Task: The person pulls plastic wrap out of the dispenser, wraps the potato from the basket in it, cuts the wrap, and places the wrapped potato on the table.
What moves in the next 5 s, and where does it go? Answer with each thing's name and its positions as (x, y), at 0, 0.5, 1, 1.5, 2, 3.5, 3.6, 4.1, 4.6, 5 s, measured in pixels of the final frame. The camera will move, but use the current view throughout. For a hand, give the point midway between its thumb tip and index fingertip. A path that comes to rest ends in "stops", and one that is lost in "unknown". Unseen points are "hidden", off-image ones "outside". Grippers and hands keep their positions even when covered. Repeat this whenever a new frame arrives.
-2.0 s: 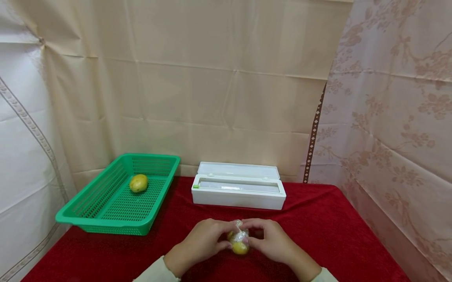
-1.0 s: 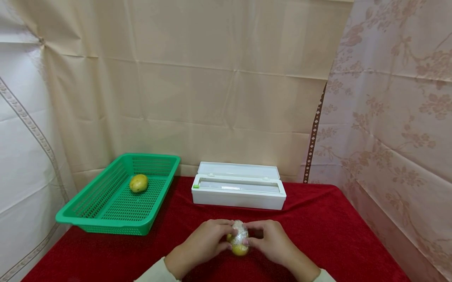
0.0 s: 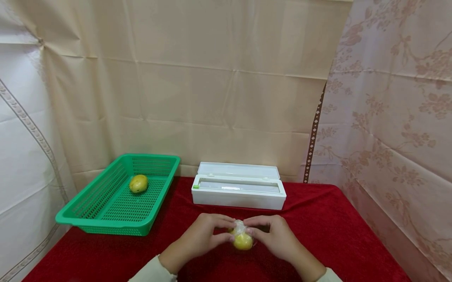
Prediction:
yellow potato in plastic wrap: (242, 237) (241, 230) (241, 225) (241, 225) (239, 222) (238, 237) (239, 238) (239, 237) (247, 232) (267, 221)
left hand: (238, 232) (235, 218) (236, 216) (238, 223) (236, 221) (234, 235) (233, 233) (234, 234) (241, 229) (259, 218)
right hand: (245, 227) (247, 219) (248, 213) (244, 220) (244, 217) (246, 234) (247, 231) (247, 233) (255, 227) (275, 216)

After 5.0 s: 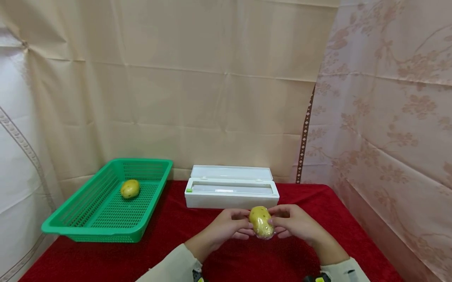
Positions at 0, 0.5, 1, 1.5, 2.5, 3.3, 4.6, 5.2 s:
yellow potato in plastic wrap: (261, 222) (281, 215) (293, 216) (300, 218) (305, 219) stops
left hand: (253, 219) (272, 213) (282, 204) (289, 206) (287, 208) (241, 202) (195, 188) (196, 192)
right hand: (268, 217) (287, 210) (299, 211) (308, 213) (312, 213) (300, 202) (266, 190) (267, 194)

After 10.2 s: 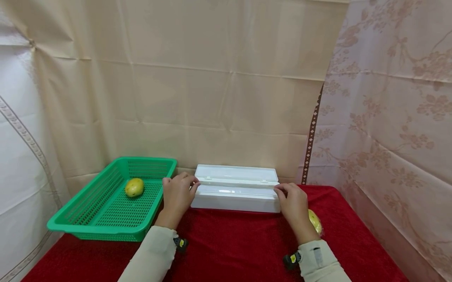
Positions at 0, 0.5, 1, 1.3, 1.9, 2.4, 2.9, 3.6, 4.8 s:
clear plastic wrap sheet: (237, 187) (237, 185) (237, 183) (237, 182) (237, 181) (237, 179) (238, 178) stops
left hand: (199, 183) (198, 180) (196, 176) (196, 174) (195, 171) (193, 169) (191, 166) (188, 163) (184, 160)
right hand: (276, 188) (278, 185) (280, 182) (281, 180) (283, 178) (287, 174) (290, 172) (295, 169) (304, 166)

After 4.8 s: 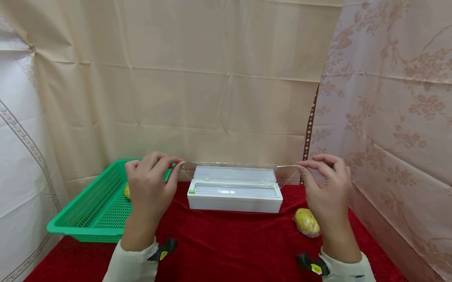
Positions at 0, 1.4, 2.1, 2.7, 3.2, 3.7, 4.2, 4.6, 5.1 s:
clear plastic wrap sheet: (237, 175) (239, 177) (236, 209) (238, 236) (238, 240) (237, 244) stops
left hand: (182, 161) (177, 166) (173, 221) (180, 270) (186, 281) outside outside outside (191, 244)
right hand: (300, 166) (311, 167) (315, 234) (305, 273) outside outside outside (281, 271) (272, 240)

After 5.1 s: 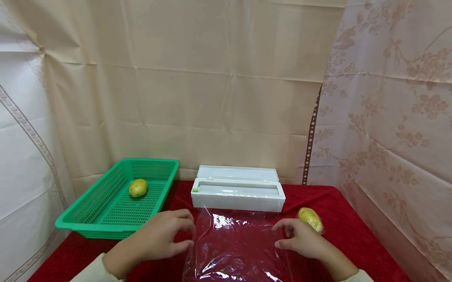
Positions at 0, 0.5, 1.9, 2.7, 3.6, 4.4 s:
yellow potato: (138, 188) hidden (139, 188) (143, 190) (144, 194) (146, 181)
left hand: (195, 240) (180, 185) (140, 179) (146, 190) (142, 195) (144, 180)

